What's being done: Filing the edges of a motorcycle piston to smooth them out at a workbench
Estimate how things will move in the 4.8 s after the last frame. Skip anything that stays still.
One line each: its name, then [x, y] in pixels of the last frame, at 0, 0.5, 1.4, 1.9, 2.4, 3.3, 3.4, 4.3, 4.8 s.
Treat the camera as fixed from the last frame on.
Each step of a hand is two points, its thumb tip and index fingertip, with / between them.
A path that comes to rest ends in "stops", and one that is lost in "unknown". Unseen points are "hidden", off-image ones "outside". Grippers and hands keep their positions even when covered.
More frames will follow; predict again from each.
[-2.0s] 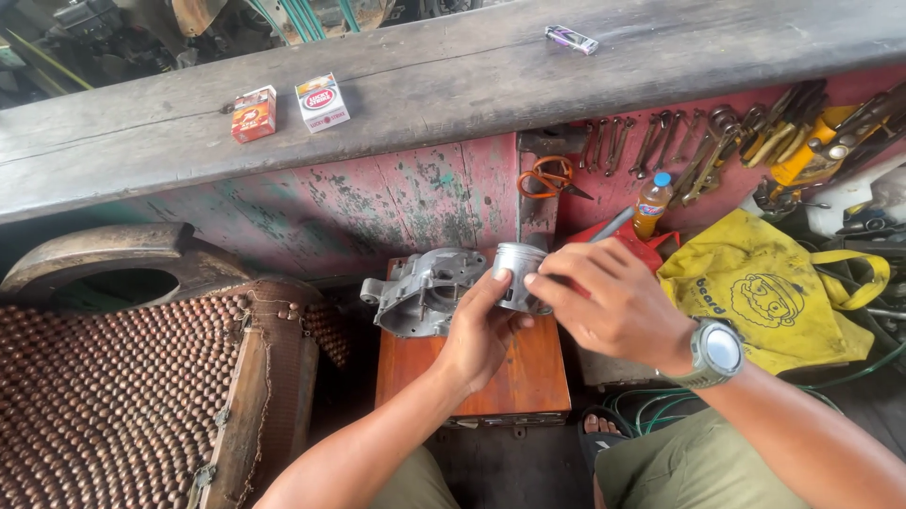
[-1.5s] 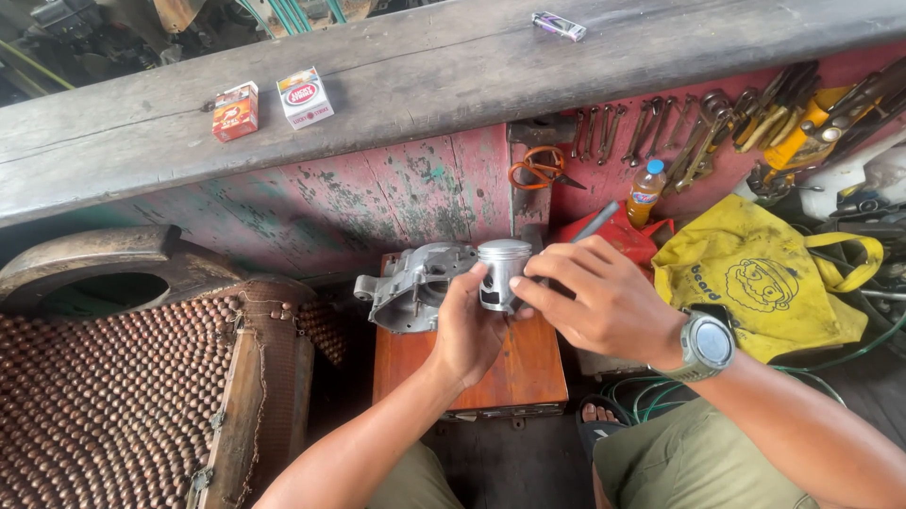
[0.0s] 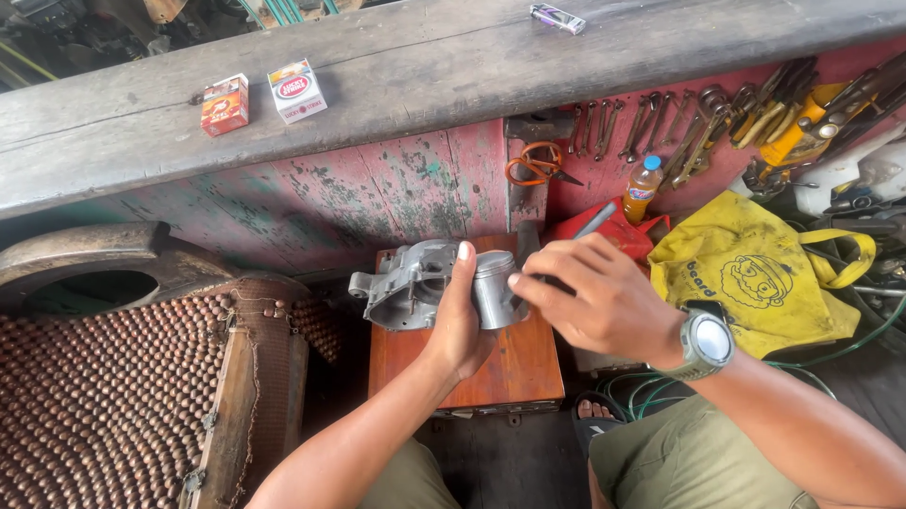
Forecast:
right hand: [534, 285]/[516, 284] [532, 290]/[515, 287] [528, 298]/[512, 288] [530, 297]/[512, 288] [534, 290]/[516, 284] [530, 299]/[508, 293] [529, 297]/[511, 288] [531, 292]/[518, 282] [523, 302]/[515, 302]

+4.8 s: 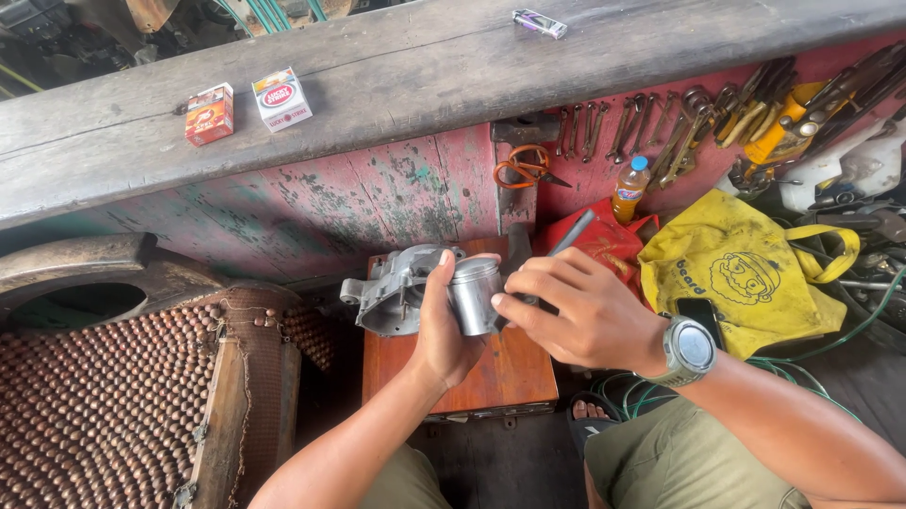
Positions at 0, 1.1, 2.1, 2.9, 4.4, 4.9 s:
silver motorcycle piston: [477, 294] [489, 300] [481, 293] [494, 299] stops
flat metal file: [548, 263] [563, 256] [569, 288] [577, 271] [566, 251] [577, 231]
left hand: [444, 256]/[498, 257] [457, 258]/[512, 266] [444, 253]/[495, 250] [462, 276]/[504, 250] [472, 269]/[500, 262] [474, 271]/[500, 263]
right hand: [510, 305]/[502, 305] [520, 294]/[505, 290] [515, 304]/[505, 305] [520, 304]/[510, 304] [519, 312]/[496, 316] [534, 295]/[502, 290]

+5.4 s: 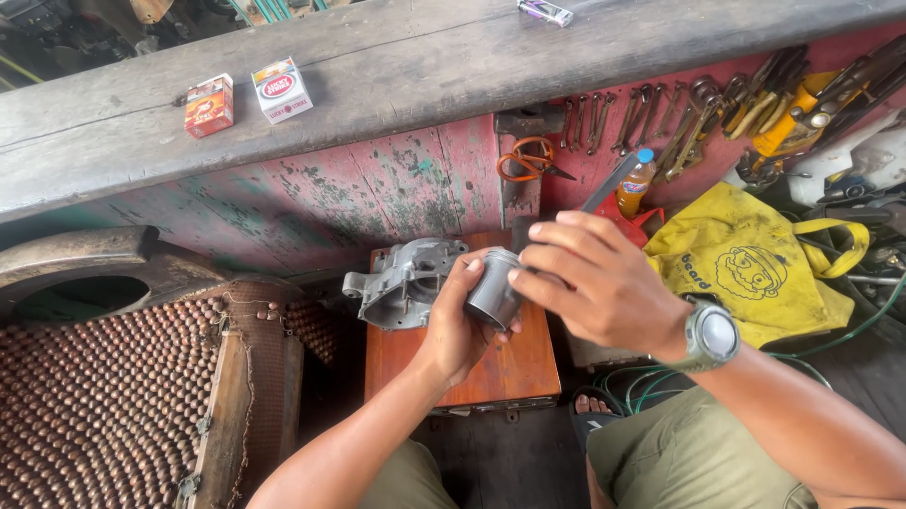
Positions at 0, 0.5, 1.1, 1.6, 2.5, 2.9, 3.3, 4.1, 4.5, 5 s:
flat metal file: [583, 215] [565, 240] [557, 246] [576, 224] [583, 221] [584, 222] [585, 220] [568, 240] [566, 245] [581, 223]
right hand: [540, 272]/[511, 276] [523, 302]/[499, 308] [510, 311]/[497, 308] [530, 282]/[507, 286] [534, 280]/[510, 284] [531, 276]/[509, 282] [531, 284]/[507, 290] [526, 297]/[498, 307] [514, 308]/[499, 309] [531, 281]/[502, 288]

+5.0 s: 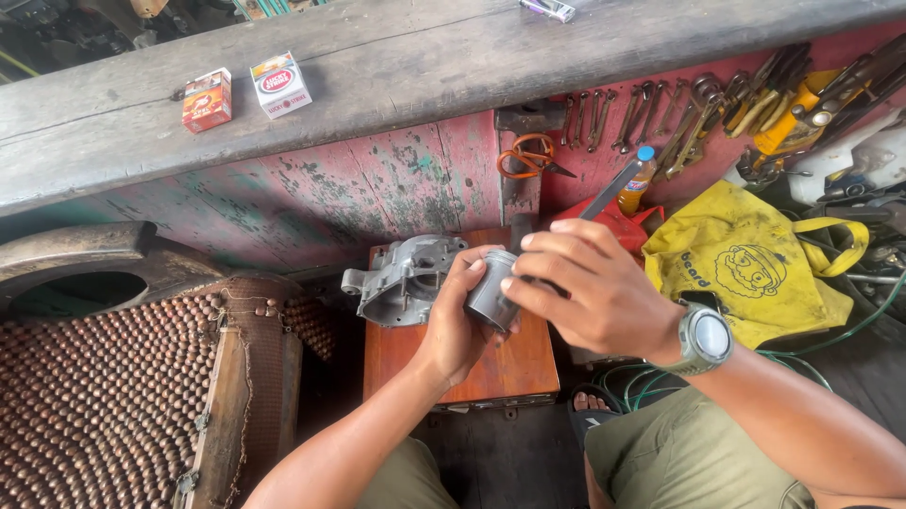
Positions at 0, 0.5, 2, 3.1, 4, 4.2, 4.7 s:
flat metal file: [582, 221] [582, 223] [555, 258] [569, 236] [552, 250] [562, 231] [568, 224]
right hand: [532, 279]/[502, 285] [534, 278]/[504, 285] [516, 319]/[491, 330] [524, 292]/[499, 301] [515, 306]/[490, 317] [519, 286]/[495, 295] [524, 280]/[501, 283]

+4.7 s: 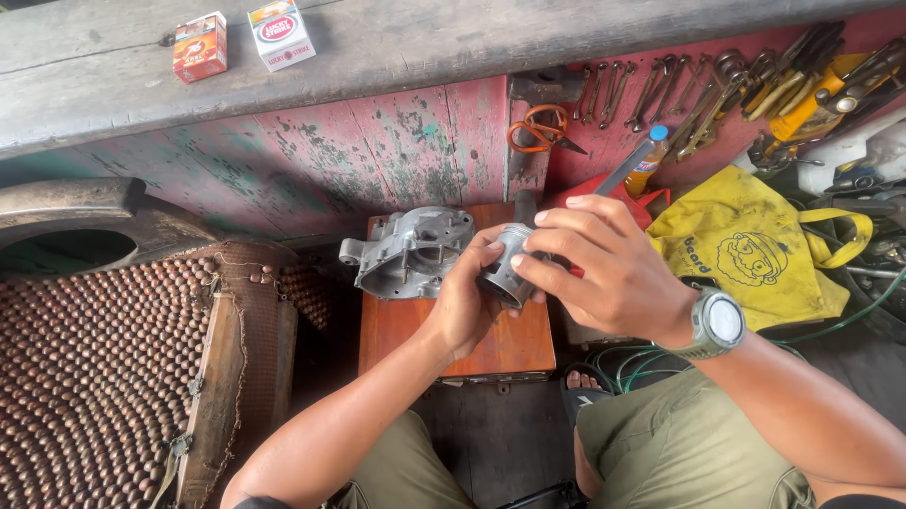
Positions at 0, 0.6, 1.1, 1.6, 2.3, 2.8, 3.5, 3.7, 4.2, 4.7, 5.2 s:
flat metal file: [593, 201] [568, 232] [575, 221] [595, 202] [582, 225] [593, 209] [579, 229] [600, 202] [593, 214] [588, 229] [579, 241]
right hand: [542, 258]/[518, 260] [531, 289]/[501, 299] [535, 278]/[508, 288] [547, 259]/[521, 265] [540, 281]/[510, 290] [544, 264]/[517, 268] [538, 283]/[506, 292] [550, 254]/[521, 258] [541, 266]/[510, 269] [539, 278]/[509, 287] [534, 292]/[504, 303]

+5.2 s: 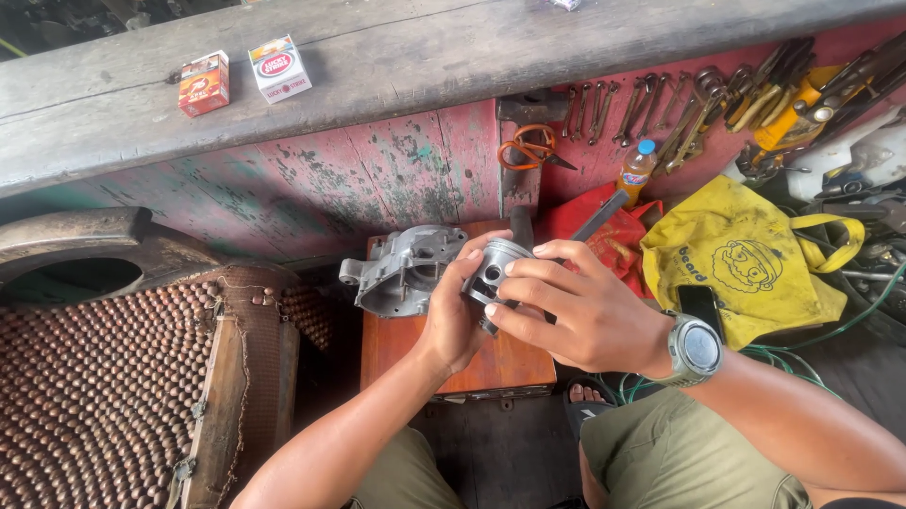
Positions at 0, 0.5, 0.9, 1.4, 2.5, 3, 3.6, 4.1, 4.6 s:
silver motorcycle piston: [497, 276] [496, 277] [498, 267] [503, 254] stops
flat metal file: [561, 253] [566, 246] [573, 238] [583, 220] [580, 232] [582, 235] [580, 245] [581, 243] [582, 238]
left hand: [477, 252]/[508, 227] [478, 256]/[506, 231] [478, 256]/[499, 220] [487, 249]/[499, 220] [506, 273]/[490, 211] stops
right hand: [520, 302]/[491, 314] [521, 296]/[493, 306] [523, 285]/[501, 290] [533, 253]/[522, 258] [555, 240]/[542, 227] [551, 251]/[542, 243] [544, 263]/[535, 255] [549, 257]/[536, 252] [549, 254]/[540, 246]

